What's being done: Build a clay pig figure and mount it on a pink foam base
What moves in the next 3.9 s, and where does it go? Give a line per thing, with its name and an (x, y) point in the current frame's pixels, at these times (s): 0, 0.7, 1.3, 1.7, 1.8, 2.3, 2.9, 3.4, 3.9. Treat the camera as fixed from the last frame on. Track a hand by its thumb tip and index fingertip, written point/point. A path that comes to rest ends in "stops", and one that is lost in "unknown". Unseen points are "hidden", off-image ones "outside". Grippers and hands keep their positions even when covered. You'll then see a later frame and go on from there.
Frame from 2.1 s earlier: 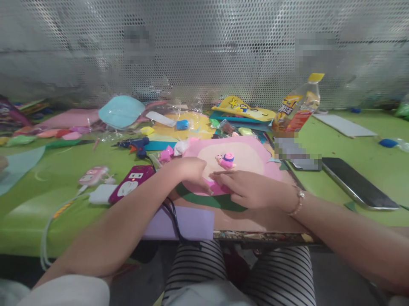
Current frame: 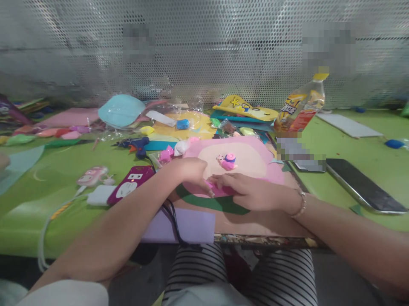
left hand: (214, 197)/(203, 175) (213, 199)/(203, 177) (211, 199)/(203, 177) (210, 198)/(203, 177) (209, 198)/(203, 176) (214, 189)/(200, 177) (213, 182)/(198, 176) (218, 186)/(201, 176) (217, 186)/(200, 176)
right hand: (238, 197)/(220, 195) (230, 199)/(213, 194) (231, 195)/(211, 188) (228, 190)/(211, 185) (230, 189)/(215, 186) (232, 193)/(216, 192) (231, 178)/(223, 182) (233, 192)/(224, 196) (232, 193)/(224, 196)

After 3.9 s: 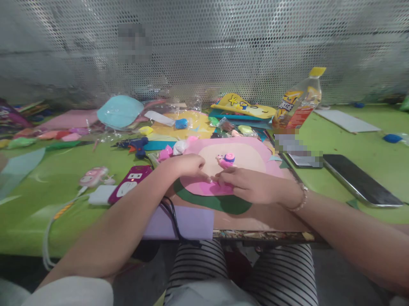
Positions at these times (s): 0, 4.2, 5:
white clay lump: (180, 147) (188, 145) (223, 163)
left hand: (215, 183)/(199, 174) (192, 153)/(189, 143) (224, 170)/(224, 160)

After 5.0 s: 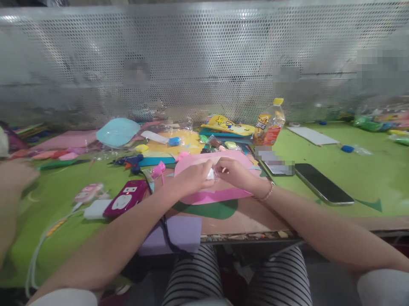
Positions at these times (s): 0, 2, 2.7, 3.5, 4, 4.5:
white clay lump: (210, 174) (171, 167) stops
left hand: (211, 181)/(211, 172) (211, 198)/(205, 168) stops

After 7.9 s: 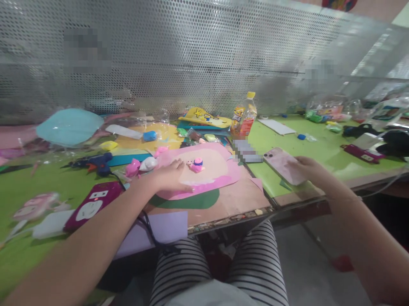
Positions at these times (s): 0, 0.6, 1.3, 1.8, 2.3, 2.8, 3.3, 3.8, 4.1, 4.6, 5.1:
white clay lump: (148, 164) (148, 164) (169, 151) (194, 165) (196, 168) (172, 167) (151, 165) stops
smartphone with pale pink case: (285, 166) (277, 172) (281, 172) stops
right hand: (290, 161)/(290, 166) (278, 169)/(282, 169) (211, 159)/(211, 158) (203, 162)/(196, 162) (205, 164)/(204, 165) (210, 165)/(222, 171) (209, 179)/(214, 181) (218, 180)/(212, 177) (218, 187)/(212, 182) (222, 186)/(226, 188) (221, 186)/(219, 188)

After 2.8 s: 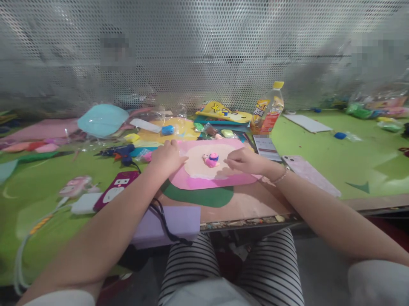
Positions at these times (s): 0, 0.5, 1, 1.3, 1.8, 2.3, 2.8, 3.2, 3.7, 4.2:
white clay lump: (188, 160) (167, 158) stops
left hand: (188, 158)/(175, 146) (210, 172)/(204, 179) (208, 173)/(203, 180) (206, 175)/(201, 182) (208, 175)/(200, 182) (203, 174)/(199, 181) stops
right hand: (226, 161)/(239, 168) (224, 176)/(229, 179) (234, 178)/(227, 175) (233, 185)/(227, 179) (237, 184)/(242, 187) (237, 185)/(234, 186) (239, 186)/(234, 187) (233, 187)/(216, 181) (236, 183)/(231, 184) (239, 181)/(241, 183)

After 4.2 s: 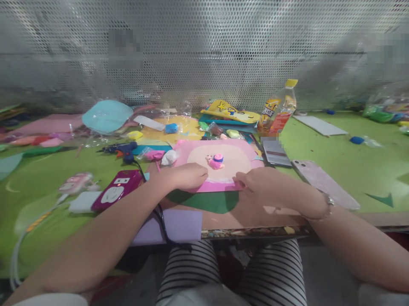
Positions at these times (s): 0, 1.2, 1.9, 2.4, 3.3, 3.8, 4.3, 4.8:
white clay lump: (169, 157) (169, 157) (169, 157) (184, 161) (217, 171) (185, 147) (165, 155) (165, 155)
left hand: (207, 177)/(202, 185) (205, 178)/(201, 184) (203, 170)/(198, 176) unknown
right hand: (244, 186)/(247, 188) (230, 187)/(216, 181) (229, 187)/(221, 187) (228, 181)/(214, 181) (225, 170)/(224, 172) (236, 171)/(232, 174) (226, 184)/(215, 183) (228, 186)/(216, 185)

